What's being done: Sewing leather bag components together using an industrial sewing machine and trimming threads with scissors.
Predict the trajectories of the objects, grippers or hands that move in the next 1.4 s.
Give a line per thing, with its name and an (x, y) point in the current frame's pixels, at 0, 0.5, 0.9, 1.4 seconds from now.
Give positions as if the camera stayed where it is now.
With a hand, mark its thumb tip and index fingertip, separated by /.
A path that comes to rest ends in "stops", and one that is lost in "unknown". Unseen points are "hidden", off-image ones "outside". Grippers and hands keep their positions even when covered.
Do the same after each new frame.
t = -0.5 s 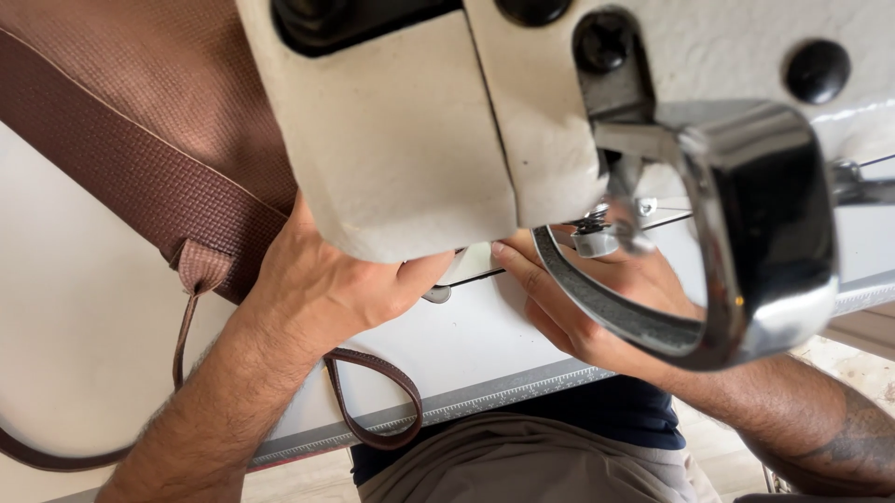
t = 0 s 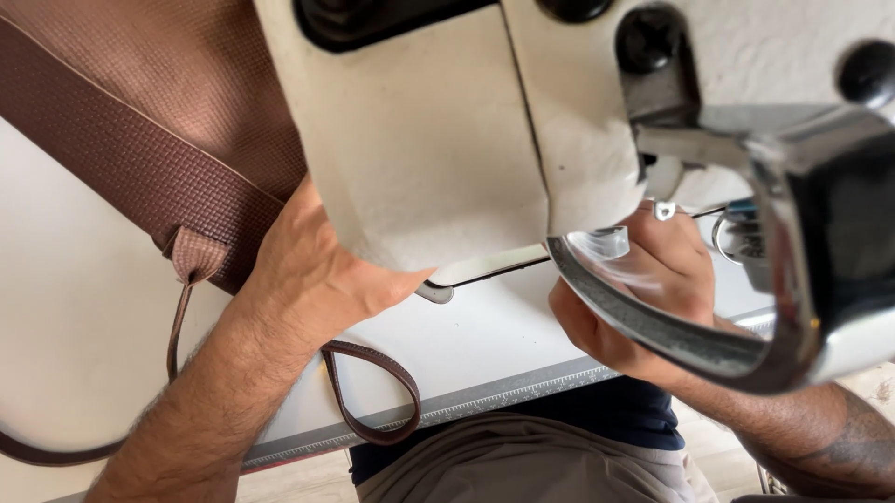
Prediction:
brown leather bag with straps: (175, 129) (164, 130) (165, 132) (170, 175)
left hand: (432, 210)/(448, 200) (410, 213)/(424, 216) (414, 235)/(428, 241) (455, 245)/(463, 275)
right hand: (587, 247)/(572, 249) (581, 270)/(573, 246) (575, 271)/(581, 258) (585, 250)/(567, 225)

